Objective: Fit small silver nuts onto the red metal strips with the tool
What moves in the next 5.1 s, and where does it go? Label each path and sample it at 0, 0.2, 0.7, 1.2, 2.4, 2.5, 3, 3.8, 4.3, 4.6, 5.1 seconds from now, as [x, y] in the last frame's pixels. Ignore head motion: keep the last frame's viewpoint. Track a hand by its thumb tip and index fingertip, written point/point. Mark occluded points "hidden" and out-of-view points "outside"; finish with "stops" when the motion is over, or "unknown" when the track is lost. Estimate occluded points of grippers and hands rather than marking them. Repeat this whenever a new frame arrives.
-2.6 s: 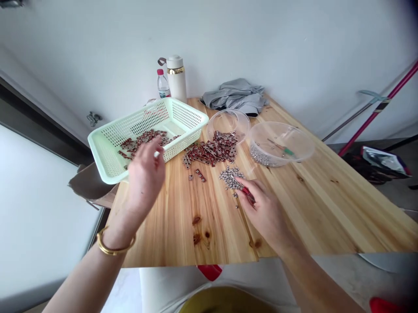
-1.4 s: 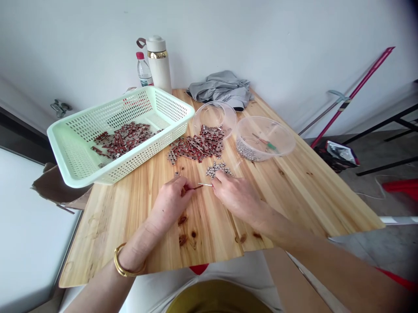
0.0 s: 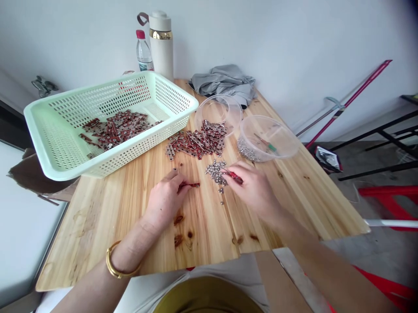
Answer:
red-handled screwdriver tool: [233, 177] [221, 174] [200, 182] [198, 182] [201, 179] [194, 183] [188, 194] [191, 187] [188, 187] stops
left hand: [187, 185]/[189, 187] [187, 186]/[188, 187] [188, 187]/[192, 184] [183, 186]/[191, 185] [180, 184]/[188, 181] [179, 184]/[185, 179] [178, 184]/[182, 176] [177, 185]/[183, 185] stops
right hand: [221, 176]/[216, 175] [216, 173]/[215, 176] [195, 182]/[195, 187] [196, 183]/[194, 186] [198, 178]/[197, 182] [192, 182]/[191, 186] [191, 191]/[182, 188] [199, 196]/[189, 183] [200, 198]/[189, 186] stops

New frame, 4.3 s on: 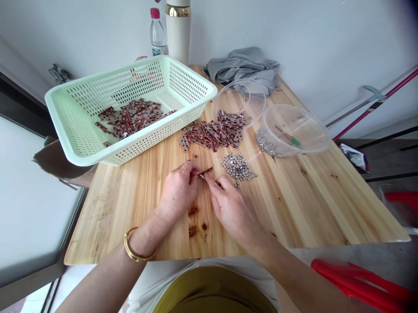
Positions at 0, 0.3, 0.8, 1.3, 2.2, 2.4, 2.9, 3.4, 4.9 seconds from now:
red-handled screwdriver tool: [204, 178] [203, 177] [202, 178] [204, 179] [209, 175] [209, 175] [217, 172] [215, 172] [255, 176]
left hand: [193, 175]/[199, 173] [193, 175]/[198, 173] [192, 176]/[199, 173] [192, 179]/[201, 176] [193, 177]/[203, 173] [193, 177]/[203, 173] [193, 177]/[203, 174] [194, 177]/[203, 173] [202, 171]/[204, 169]
right hand: [216, 191]/[204, 178] [219, 191]/[205, 177] [217, 193]/[204, 177] [216, 190]/[204, 179] [220, 189]/[209, 174] [220, 190]/[208, 175] [229, 185]/[217, 172] [227, 187]/[215, 173] [248, 174]/[242, 172]

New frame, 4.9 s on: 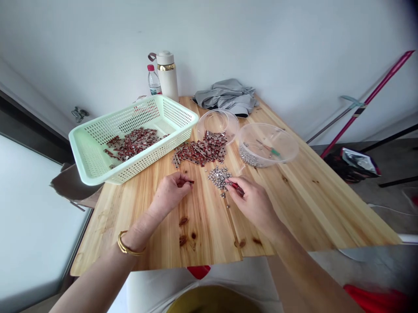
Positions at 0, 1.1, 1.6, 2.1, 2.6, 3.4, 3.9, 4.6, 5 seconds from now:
red-handled screwdriver tool: [235, 186] [194, 184] [203, 185] [194, 185] [194, 185] [231, 198] [228, 201] [224, 196] [238, 188]
red metal strip: hidden hidden hidden hidden hidden hidden [176, 173] [180, 188] [190, 188]
left hand: [190, 184]/[192, 182] [185, 184]/[188, 188] [185, 185]/[187, 189] [185, 185]/[186, 189] [186, 184]/[187, 188] [179, 172]/[181, 169] [170, 178]/[170, 181] [185, 191]/[185, 190] [187, 188]/[188, 189]
right hand: [229, 185]/[225, 183] [194, 183]/[195, 188] [200, 186]/[195, 181] [204, 193]/[196, 186] [204, 193]/[195, 186] [233, 200]/[222, 195] [230, 203]/[222, 200] [228, 197]/[219, 195] [231, 187]/[228, 185]

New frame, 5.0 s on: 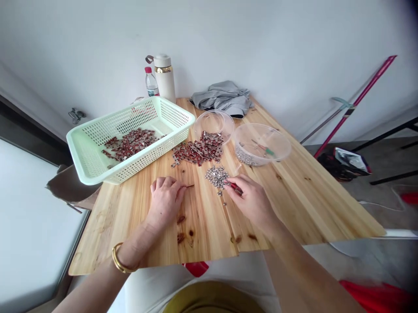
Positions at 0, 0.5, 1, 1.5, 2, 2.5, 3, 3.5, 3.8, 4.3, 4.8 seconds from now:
red-handled screwdriver tool: [233, 186] [215, 179] [205, 185] [199, 187] [204, 185] [202, 187] [224, 180] [213, 175] [200, 182] [196, 190] [213, 171]
right hand: [226, 185]/[224, 183] [214, 179]/[214, 183] [204, 185]/[205, 189] [201, 187]/[202, 192] [210, 190]/[203, 183] [210, 194]/[201, 187] [217, 181]/[214, 177] [210, 176]/[212, 179] [198, 181]/[197, 184] [195, 189]/[191, 188] [208, 172]/[208, 173]

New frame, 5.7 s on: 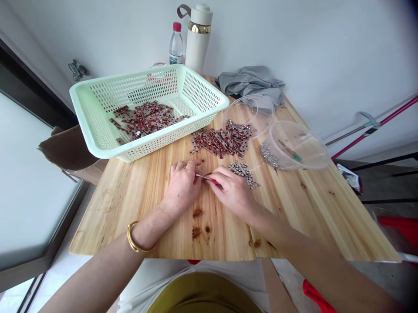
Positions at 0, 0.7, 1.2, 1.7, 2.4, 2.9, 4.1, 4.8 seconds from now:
red-handled screwdriver tool: [212, 180] [208, 181] [208, 180] [215, 177] [215, 178] [234, 179] [229, 164] [231, 165]
red metal strip: [201, 177] [208, 176] [208, 175] [208, 175] [207, 175] hidden [208, 170] [215, 166]
left hand: [195, 175]/[201, 165] [196, 178]/[204, 178] [197, 177]/[204, 178] [196, 177]/[202, 179] [196, 177]/[203, 178] [187, 160]/[196, 160] [210, 171]/[209, 173] [224, 169]/[222, 167]
right hand: [209, 179]/[205, 181] [217, 192]/[207, 181] [219, 190]/[208, 180] [225, 188]/[213, 177] [226, 190]/[213, 177] [240, 184]/[227, 171] [231, 165]/[227, 168] [227, 167]/[224, 169]

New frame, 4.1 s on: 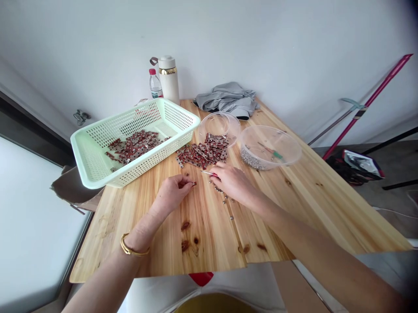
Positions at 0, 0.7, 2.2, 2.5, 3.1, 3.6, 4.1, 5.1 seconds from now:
red-handled screwdriver tool: [212, 175] [206, 176] [193, 188] [192, 192] [195, 193] [190, 190] [189, 190] [230, 193]
red metal strip: [191, 183] [192, 180] [182, 187] [180, 188] [182, 189] [182, 189] [182, 187] hidden
left hand: [193, 184]/[193, 186] [199, 181]/[199, 180] [182, 187]/[183, 191] [180, 188]/[183, 190] [180, 189]/[182, 190] [180, 189]/[182, 190] [180, 189]/[182, 191] [178, 176]/[176, 184]
right hand: [213, 176]/[211, 178] [203, 179]/[201, 181] [192, 187]/[192, 190] [192, 191]/[192, 195] [199, 196]/[191, 189] [199, 200]/[191, 192] [198, 198]/[190, 190] [224, 195]/[218, 187]

